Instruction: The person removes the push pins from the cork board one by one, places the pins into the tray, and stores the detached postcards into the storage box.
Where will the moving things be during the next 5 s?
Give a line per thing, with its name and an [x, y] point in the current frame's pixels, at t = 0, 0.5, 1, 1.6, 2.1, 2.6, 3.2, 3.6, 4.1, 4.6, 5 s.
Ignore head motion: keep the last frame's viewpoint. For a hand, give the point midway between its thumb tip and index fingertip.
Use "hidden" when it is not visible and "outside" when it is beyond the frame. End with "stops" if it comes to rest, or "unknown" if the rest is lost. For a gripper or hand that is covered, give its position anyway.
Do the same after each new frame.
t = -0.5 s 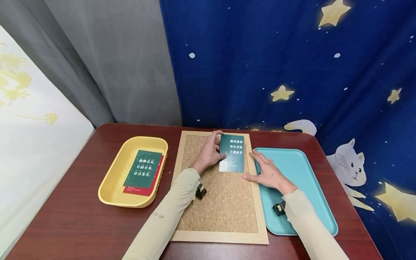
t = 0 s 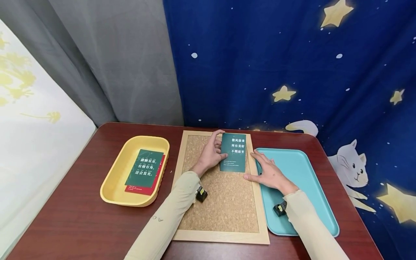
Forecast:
dark green postcard with white text: [233, 152] [230, 153] [226, 153] [220, 150] [212, 151] [202, 148] [189, 149] [179, 149] [168, 151] [159, 153] [152, 155]
left hand: [222, 144] [219, 144] [215, 143] [209, 139] [200, 140] [190, 138] [176, 139] [165, 140] [153, 142] [143, 145] [135, 146]

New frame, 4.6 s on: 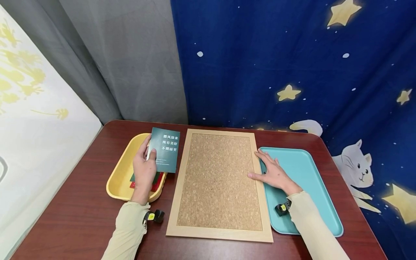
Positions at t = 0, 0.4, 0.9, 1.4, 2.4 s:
dark green postcard with white text: [164, 150] [157, 153] [151, 154] [149, 160] hidden
left hand: [148, 142] [140, 144] [133, 146] [131, 149] unknown

